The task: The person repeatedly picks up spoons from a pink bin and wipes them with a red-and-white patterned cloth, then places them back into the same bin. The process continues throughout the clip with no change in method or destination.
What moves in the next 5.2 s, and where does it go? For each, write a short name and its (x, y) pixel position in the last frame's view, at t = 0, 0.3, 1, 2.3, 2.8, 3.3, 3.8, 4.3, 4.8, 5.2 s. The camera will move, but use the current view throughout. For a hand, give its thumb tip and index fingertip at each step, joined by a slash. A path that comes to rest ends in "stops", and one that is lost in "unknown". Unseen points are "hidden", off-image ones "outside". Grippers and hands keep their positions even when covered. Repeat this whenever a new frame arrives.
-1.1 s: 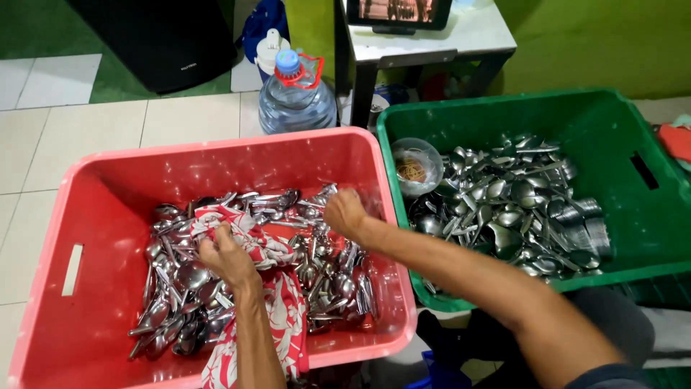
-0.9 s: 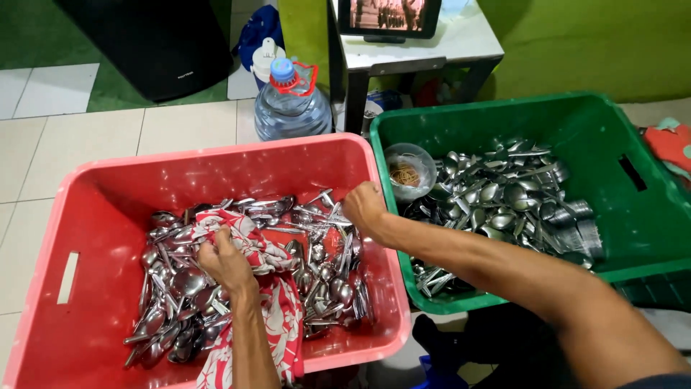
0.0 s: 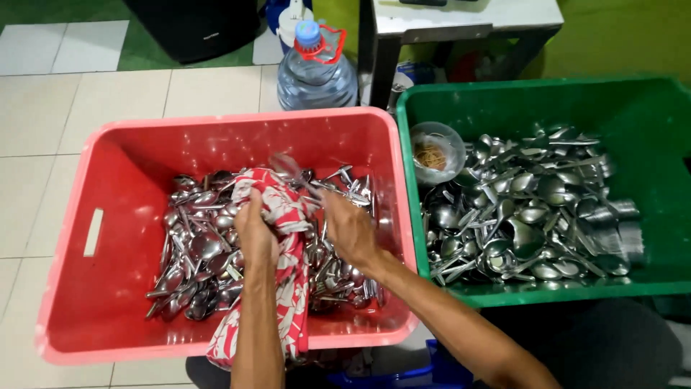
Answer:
red-and-white patterned cloth: (286, 246) (288, 253) (291, 242) (319, 267) (304, 256) (292, 267) (308, 263) (300, 259) (297, 253) (306, 254)
metal spoon: (300, 178) (287, 198) (295, 198) (337, 178) (308, 185) (293, 216) (306, 192) (302, 192) (301, 196) (312, 180)
left hand: (257, 189)/(269, 198) (258, 196)/(265, 206) (250, 194)/(264, 187) (332, 225)/(325, 241) (300, 207)/(299, 231) (258, 206)/(264, 219) (297, 201)/(294, 231) (267, 194)/(280, 207) (272, 202)/(286, 225) (281, 197)/(295, 223)
right hand: (323, 207)/(315, 202) (315, 239)/(302, 216) (326, 212)/(319, 227) (334, 170)/(336, 186) (327, 196)/(314, 178) (310, 233)/(296, 210) (321, 207)/(312, 202) (318, 208)/(311, 203) (320, 216)/(309, 205) (322, 200)/(318, 194)

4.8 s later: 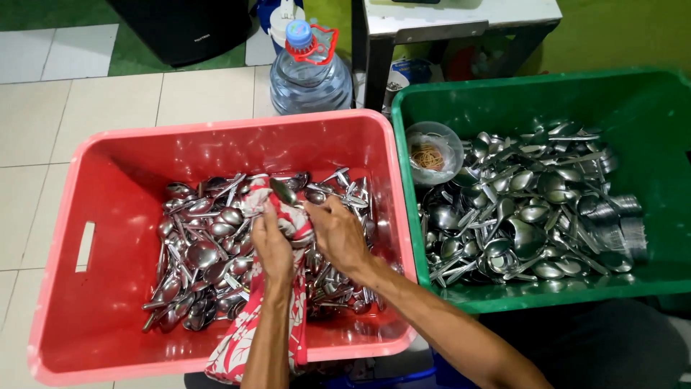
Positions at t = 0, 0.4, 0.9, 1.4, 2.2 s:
red-and-white patterned cloth: (294, 259) (302, 260) (297, 266) (317, 276) (312, 266)
metal spoon: (296, 201) (306, 185) (287, 206) (323, 198) (342, 157)
left hand: (266, 208)/(282, 231) (274, 204)/(290, 229) (277, 202)/(290, 222) (312, 220)/(317, 240) (302, 214)/(305, 240)
right hand: (316, 220)/(304, 210) (317, 205)/(312, 198) (300, 222)/(294, 219) (315, 186)/(316, 196) (340, 166)/(340, 159)

